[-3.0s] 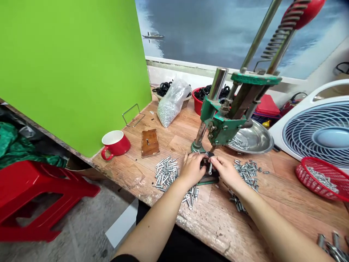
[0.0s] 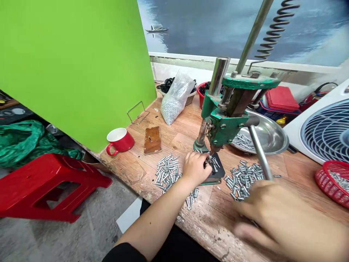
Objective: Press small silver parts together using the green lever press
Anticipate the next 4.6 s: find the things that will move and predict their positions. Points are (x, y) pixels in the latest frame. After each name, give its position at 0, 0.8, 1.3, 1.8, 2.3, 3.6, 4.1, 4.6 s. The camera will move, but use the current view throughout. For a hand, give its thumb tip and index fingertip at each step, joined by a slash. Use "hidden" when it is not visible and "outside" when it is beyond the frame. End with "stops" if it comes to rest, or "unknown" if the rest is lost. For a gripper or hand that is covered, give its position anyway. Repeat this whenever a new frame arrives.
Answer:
press lever with red knob: (264, 166) (240, 154) (240, 153) outside (281, 68) stops
small silver looped metal part: hidden hidden hidden hidden hidden (195, 159) (204, 170) (200, 169)
left hand: (207, 164)/(209, 156) (207, 164)/(209, 158) (206, 164)/(209, 159) (202, 163)/(207, 152) (184, 160)/(189, 154) (195, 163)/(195, 158) (206, 176)/(207, 169) (202, 174)/(203, 168)
right hand: (237, 209)/(247, 204) (215, 182)/(221, 183) (216, 184)/(222, 186) unknown

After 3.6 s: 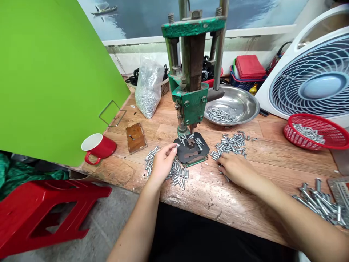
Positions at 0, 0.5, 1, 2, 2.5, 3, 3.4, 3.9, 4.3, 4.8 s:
press lever with red knob: (220, 42) (220, 42) (220, 42) (220, 42) (220, 42) (220, 42) (220, 42) (220, 42) outside (227, 134)
small silver looped metal part: (177, 146) (186, 153) (183, 153) hidden hidden hidden (214, 181) (194, 161) (190, 139) (190, 140)
left hand: (177, 150)/(177, 145) (189, 158)/(190, 151) (185, 157)/(186, 151) (202, 162)/(205, 160) (208, 164)/(210, 164) (209, 164)/(212, 161) (208, 187)/(218, 178) (193, 163)/(196, 159) (191, 142)/(191, 140) (191, 142)/(192, 140)
right hand: (220, 166)/(221, 167) (203, 150)/(198, 146) (192, 146)/(189, 144) (240, 148)/(235, 146) (224, 170)/(221, 169) (248, 145)/(242, 139) (220, 177)/(216, 179) (216, 165)/(211, 163) unknown

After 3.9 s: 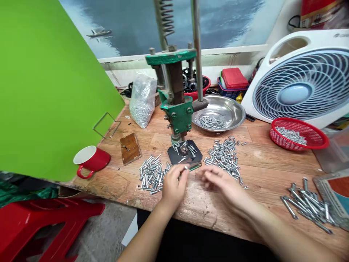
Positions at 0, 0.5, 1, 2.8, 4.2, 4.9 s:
press lever with red knob: (197, 44) (195, 22) (214, 141) (189, 55) stops
small silver looped metal part: (187, 168) (183, 146) (183, 147) (168, 155) (171, 156) (173, 159)
left hand: (186, 170)/(189, 166) (183, 149)/(184, 147) (183, 149)/(184, 147) (171, 159)/(173, 157) (172, 158)/(175, 156) (175, 160)/(177, 158)
right hand: (206, 171)/(202, 169) outside/(195, 1) (206, 193)/(217, 185) unknown

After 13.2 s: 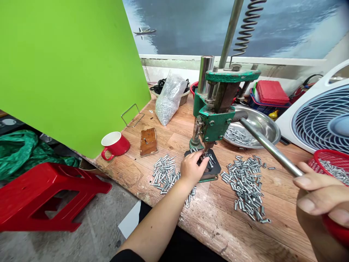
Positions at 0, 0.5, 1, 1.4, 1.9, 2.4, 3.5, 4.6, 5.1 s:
small silver looped metal part: (205, 156) (206, 154) (201, 151) (197, 153) (196, 152) (198, 152) hidden hidden hidden
left hand: (207, 158)/(205, 152) (206, 157)/(206, 154) (200, 152)/(203, 151) (196, 154)/(200, 152) (194, 152)/(199, 153) (194, 152)/(198, 154) (194, 154)/(197, 151) (205, 153)/(206, 149) (207, 146)/(206, 145)

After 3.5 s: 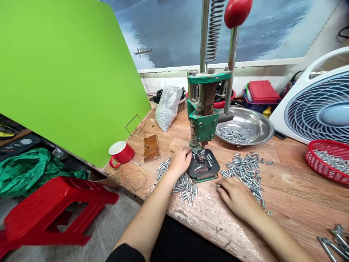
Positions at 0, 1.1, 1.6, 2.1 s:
left hand: (192, 154)/(196, 151) (204, 153)/(205, 149) (204, 146)/(204, 145) (202, 149)/(202, 145)

